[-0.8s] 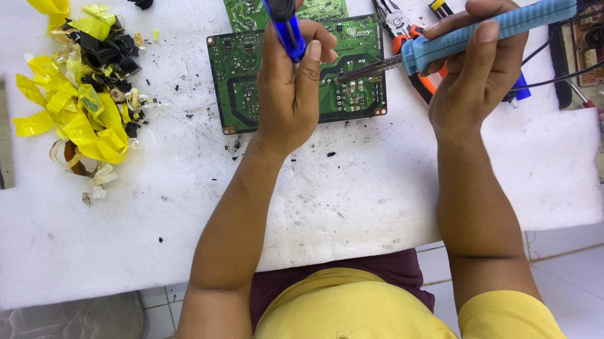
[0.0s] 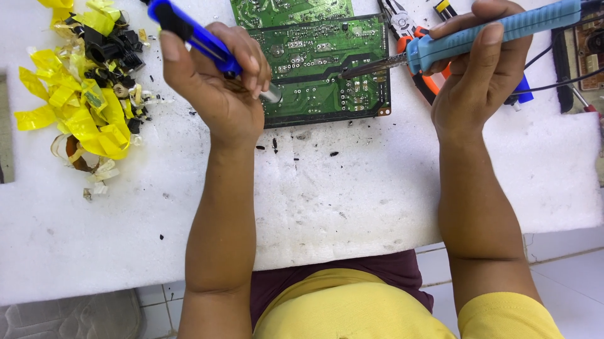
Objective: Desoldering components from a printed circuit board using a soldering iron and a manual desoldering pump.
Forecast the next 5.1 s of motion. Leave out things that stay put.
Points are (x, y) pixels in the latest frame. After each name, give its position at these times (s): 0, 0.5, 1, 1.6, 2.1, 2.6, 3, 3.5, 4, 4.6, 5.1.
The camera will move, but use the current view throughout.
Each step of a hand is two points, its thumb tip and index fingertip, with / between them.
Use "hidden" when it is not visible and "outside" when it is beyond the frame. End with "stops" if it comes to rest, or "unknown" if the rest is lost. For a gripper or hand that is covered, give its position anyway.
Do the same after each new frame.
blue and silver desoldering pump: (218, 57) (212, 62) (224, 49) (273, 39) (300, 35) (274, 47) (237, 49) (264, 52) (285, 51) (298, 43) (194, 58)
light blue soldering iron: (461, 43) (459, 43) (464, 45) (474, 40) (471, 43) (473, 41) (472, 41) (484, 39) (482, 40) (469, 45) (464, 44)
left hand: (210, 37)/(248, 65) (159, 53)/(238, 79) (213, 34)/(218, 10) (261, 38)/(279, 6) (322, 38)/(314, 10) (259, 50)/(297, 48) (225, 32)/(253, 24) (256, 49)/(268, 27) (285, 55)/(293, 24) (321, 50)/(313, 14) (133, 37)/(219, 65)
right hand: (498, 31)/(478, 13) (495, 32)/(476, 14) (501, 31)/(480, 11) (513, 27)/(492, 6) (510, 27)/(487, 9) (511, 27)/(488, 8) (512, 26)/(488, 9) (527, 27)/outside (523, 26)/(504, 3) (506, 31)/(484, 11) (503, 29)/(481, 12)

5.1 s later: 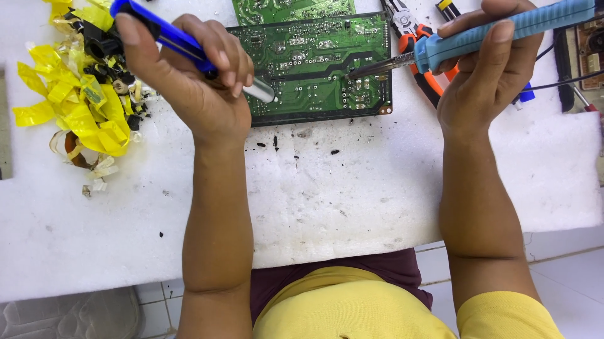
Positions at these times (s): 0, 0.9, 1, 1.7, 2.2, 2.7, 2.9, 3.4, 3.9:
blue and silver desoldering pump: (197, 55) (279, 49) (284, 50) (341, 54) (324, 42) (252, 56) (261, 58) (274, 64) (308, 56)
left hand: (136, 32)/(222, 62) (269, 44)/(277, 9) (276, 45)/(284, 10) (360, 61)/(349, 14) (344, 50)/(319, 4) (198, 35)/(278, 65) (230, 28)/(282, 36) (268, 55)/(265, 7) (298, 57)/(323, 28)
right hand: (509, 28)/(487, 10) (504, 32)/(487, 8) (503, 34)/(487, 9) (500, 32)/(483, 11) (501, 31)/(481, 11) (501, 30)/(480, 12) (500, 31)/(478, 13) (498, 32)/(478, 12) (495, 35)/(482, 11)

